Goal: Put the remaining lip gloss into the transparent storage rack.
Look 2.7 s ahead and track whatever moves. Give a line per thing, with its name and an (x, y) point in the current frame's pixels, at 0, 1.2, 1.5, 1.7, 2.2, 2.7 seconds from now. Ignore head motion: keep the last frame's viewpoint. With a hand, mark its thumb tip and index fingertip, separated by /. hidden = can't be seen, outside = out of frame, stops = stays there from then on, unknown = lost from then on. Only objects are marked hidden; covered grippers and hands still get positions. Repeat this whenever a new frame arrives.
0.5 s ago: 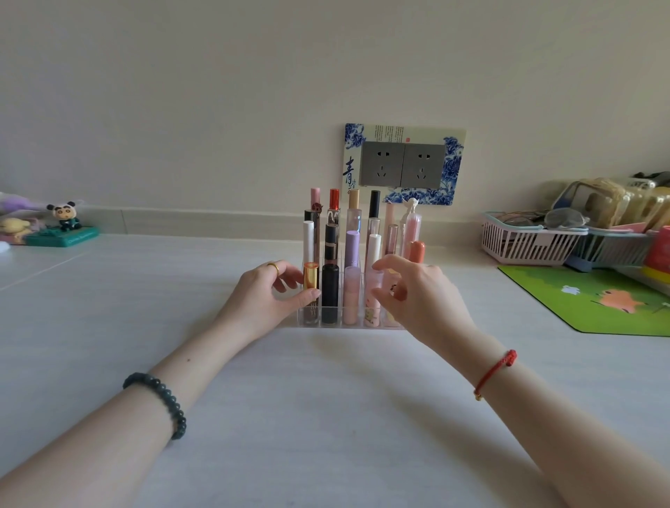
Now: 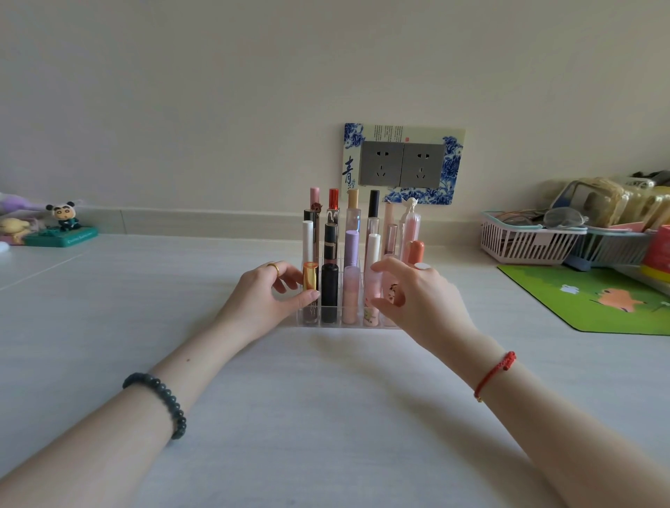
left hand: (317, 292)/(306, 285) (316, 289)/(306, 285) (316, 290)/(304, 286) (316, 285)/(305, 286) (311, 274)/(306, 283) (312, 272)/(297, 250)
right hand: (373, 289)/(369, 261) (406, 296)/(420, 289) (407, 296)/(420, 291) (407, 296)/(424, 284) (389, 291)/(389, 265) (449, 244)/(443, 238)

